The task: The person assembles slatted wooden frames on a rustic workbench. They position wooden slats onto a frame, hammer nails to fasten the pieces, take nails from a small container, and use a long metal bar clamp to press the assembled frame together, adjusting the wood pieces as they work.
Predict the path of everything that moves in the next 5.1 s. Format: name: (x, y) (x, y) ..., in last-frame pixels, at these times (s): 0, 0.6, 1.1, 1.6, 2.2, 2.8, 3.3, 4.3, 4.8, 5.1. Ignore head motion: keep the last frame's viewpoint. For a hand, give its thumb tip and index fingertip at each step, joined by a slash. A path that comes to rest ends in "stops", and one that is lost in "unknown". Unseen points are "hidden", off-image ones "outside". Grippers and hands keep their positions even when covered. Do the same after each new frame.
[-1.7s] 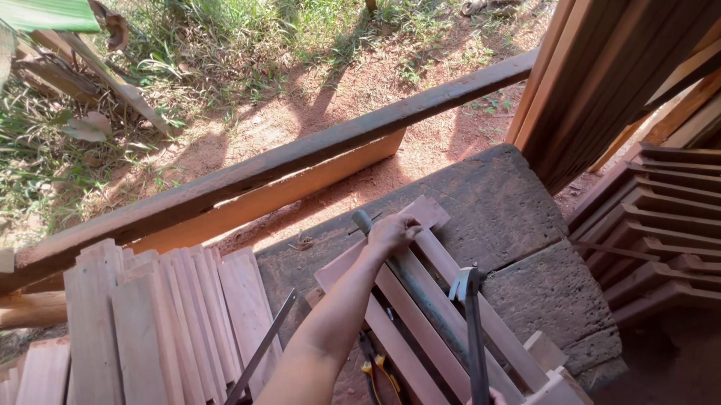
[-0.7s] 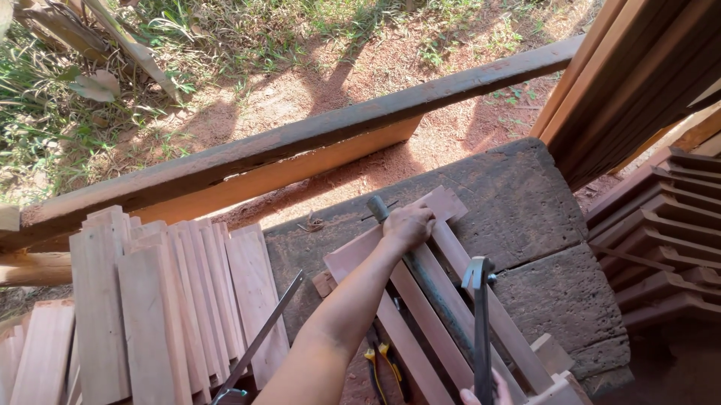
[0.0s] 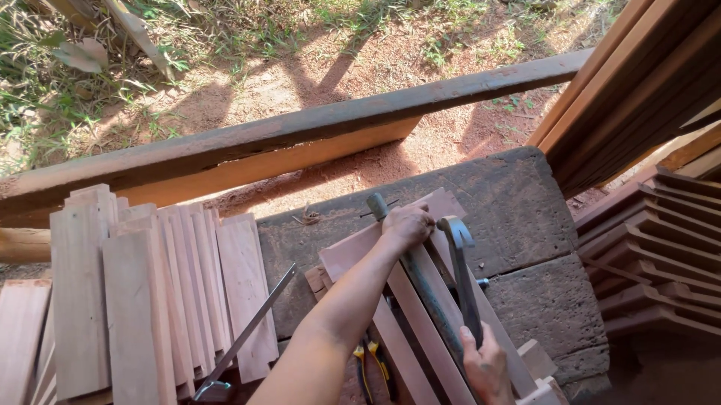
claw hammer with black handle: (463, 276) (482, 270) (474, 256) (486, 253) (492, 271) (460, 257) (476, 251) (478, 250) (457, 265) (422, 337)
left hand: (432, 226)/(434, 227) (425, 224)/(432, 220) (395, 212)/(400, 203) (394, 211)/(399, 204) (394, 211)/(399, 205) (394, 211)/(398, 203) (392, 209)/(397, 202) (384, 205)/(382, 186) outside outside
right hand: (466, 329)/(474, 321) (475, 332)/(474, 334) (477, 319)/(477, 327) (484, 315)/(485, 324) (487, 325)/(488, 329) (470, 311)/(474, 322) (478, 308)/(475, 320) (483, 302)/(481, 319) (468, 304)/(470, 323) (419, 401)/outside

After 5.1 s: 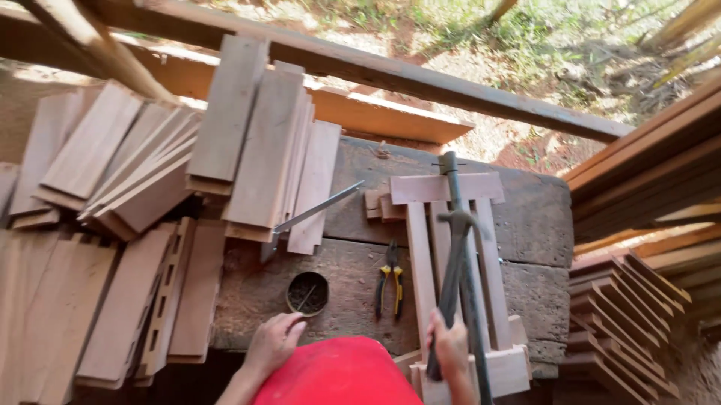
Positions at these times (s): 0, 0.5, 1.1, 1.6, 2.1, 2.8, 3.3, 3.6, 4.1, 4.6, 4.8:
claw hammer with black handle: (454, 264) (366, 293) (371, 286) (367, 280) (363, 280) (375, 282) (386, 284) (387, 281) (416, 275) (415, 227) (412, 229)
left hand: (300, 323)/(299, 314) (274, 328)/(276, 318) (307, 298)/(306, 299) (302, 293)/(299, 293) (312, 277)/(308, 263) (411, 180)/(416, 179) (413, 192)/(415, 187) (411, 190)/(414, 185) (413, 194)/(415, 189) (408, 205)/(414, 196) (407, 203)/(414, 195)
right hand: (434, 310)/(434, 321) (369, 343)/(372, 343) (364, 333)/(366, 341) (369, 326)/(373, 331) (365, 327)/(370, 329) (375, 319)/(378, 318) (381, 320)/(382, 321) (381, 320)/(382, 321) (415, 311)/(426, 301) (424, 254)/(433, 251) (422, 255)/(431, 250)

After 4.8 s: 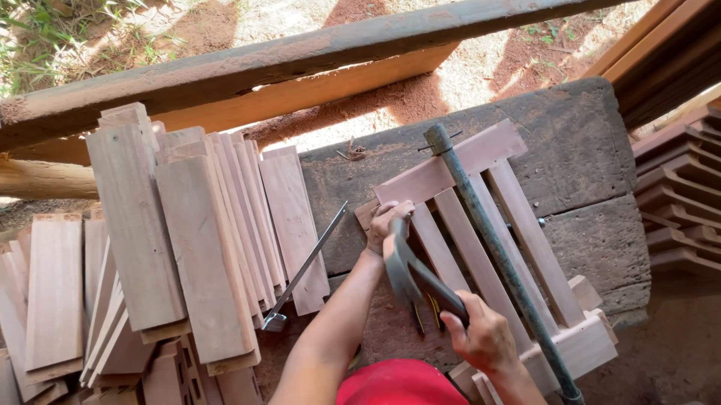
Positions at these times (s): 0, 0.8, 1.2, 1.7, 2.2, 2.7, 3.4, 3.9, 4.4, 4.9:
claw hammer with black handle: (421, 275) (415, 283) (417, 275) (428, 260) (450, 257) (449, 277) (449, 284) (462, 271) (478, 219) (479, 297)
left hand: (407, 220)/(412, 209) (407, 212)/(410, 205) (406, 209)/(409, 205) (404, 207)/(405, 199) (355, 235)/(357, 227) (435, 180)/(435, 173) (444, 181)/(444, 177) (444, 186)/(449, 181) (442, 189)/(452, 181) (432, 163)/(434, 161)
right hand: (445, 311)/(454, 295) (440, 311)/(451, 296) (440, 306)/(448, 293) (440, 305)/(445, 296) (454, 299)/(448, 300) (452, 317)/(450, 321) (453, 324)/(453, 324) (463, 316)/(468, 306) (482, 268)/(493, 255) (480, 348)/(480, 337)

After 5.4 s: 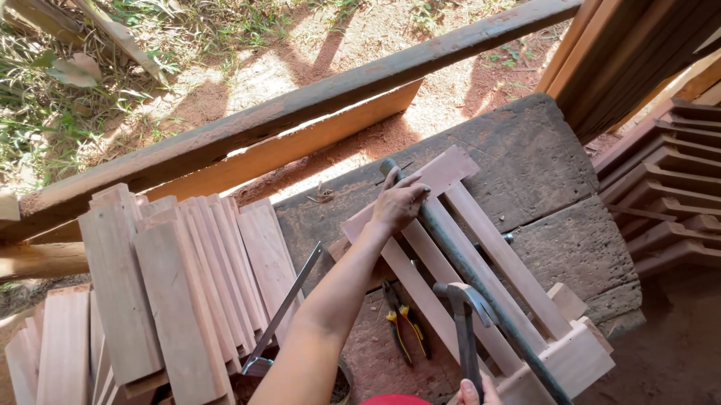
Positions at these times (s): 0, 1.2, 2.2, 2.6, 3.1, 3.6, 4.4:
claw hammer with black handle: (465, 327) (478, 233) (480, 243) (498, 298) (494, 297) (492, 296) (480, 215)
left hand: (425, 197)/(426, 193) (430, 199)/(429, 198) (427, 194)/(426, 191) (443, 181)/(441, 180) (444, 182)/(442, 183) stops
right hand: (475, 380)/(477, 370) (480, 286)/(488, 270) (481, 293)/(482, 288) (494, 347)/(488, 342) (491, 347)/(486, 340) (489, 346)/(484, 340) (481, 262)/(492, 248)

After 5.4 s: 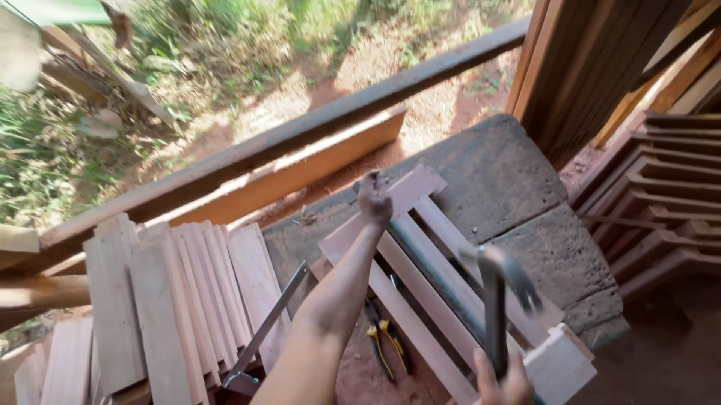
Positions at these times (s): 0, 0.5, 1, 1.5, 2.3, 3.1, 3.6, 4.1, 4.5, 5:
claw hammer with black handle: (496, 301) (515, 368) outside outside outside outside outside outside outside outside
left hand: (388, 180)/(391, 178) (398, 388)/(399, 376) outside/(423, 399) (468, 402)/(473, 394) (468, 402)/(472, 394) outside/(469, 403) (458, 398)/(461, 391) (461, 402)/(464, 396) outside/(465, 402) (467, 385)/(471, 379)

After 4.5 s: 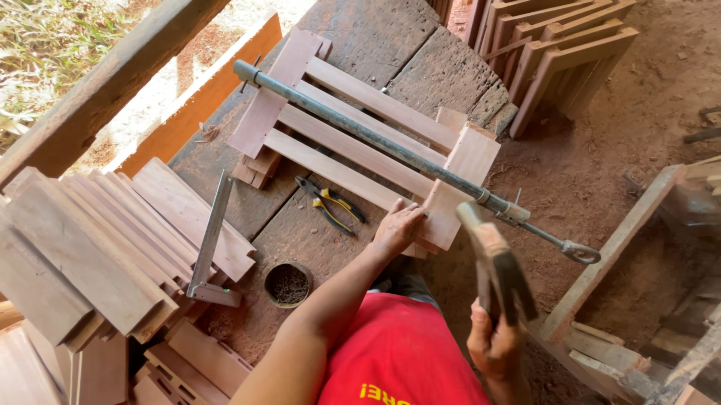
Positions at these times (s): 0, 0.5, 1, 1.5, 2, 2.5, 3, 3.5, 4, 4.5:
claw hammer with black handle: (493, 268) (488, 274) (480, 302) (486, 298) (481, 295) (484, 235) (466, 217) (469, 227) (491, 315) (490, 307)
left hand: (422, 224)/(425, 217) (420, 195)/(422, 190) (431, 190)/(432, 186) (432, 190)/(432, 188) (432, 188)/(432, 186) (427, 199)/(436, 189) (426, 202)/(436, 189) (423, 198)/(430, 191) (425, 161)/(425, 156) (452, 164)/(448, 163)
right hand: (479, 305)/(490, 282) (483, 315)/(482, 311) (473, 336)/(469, 347) (479, 332)/(474, 339) (475, 330)/(469, 340) (479, 279)/(485, 269) (466, 259)/(477, 244) (468, 267)/(477, 256) (481, 346)/(478, 350) (482, 340)/(477, 344)

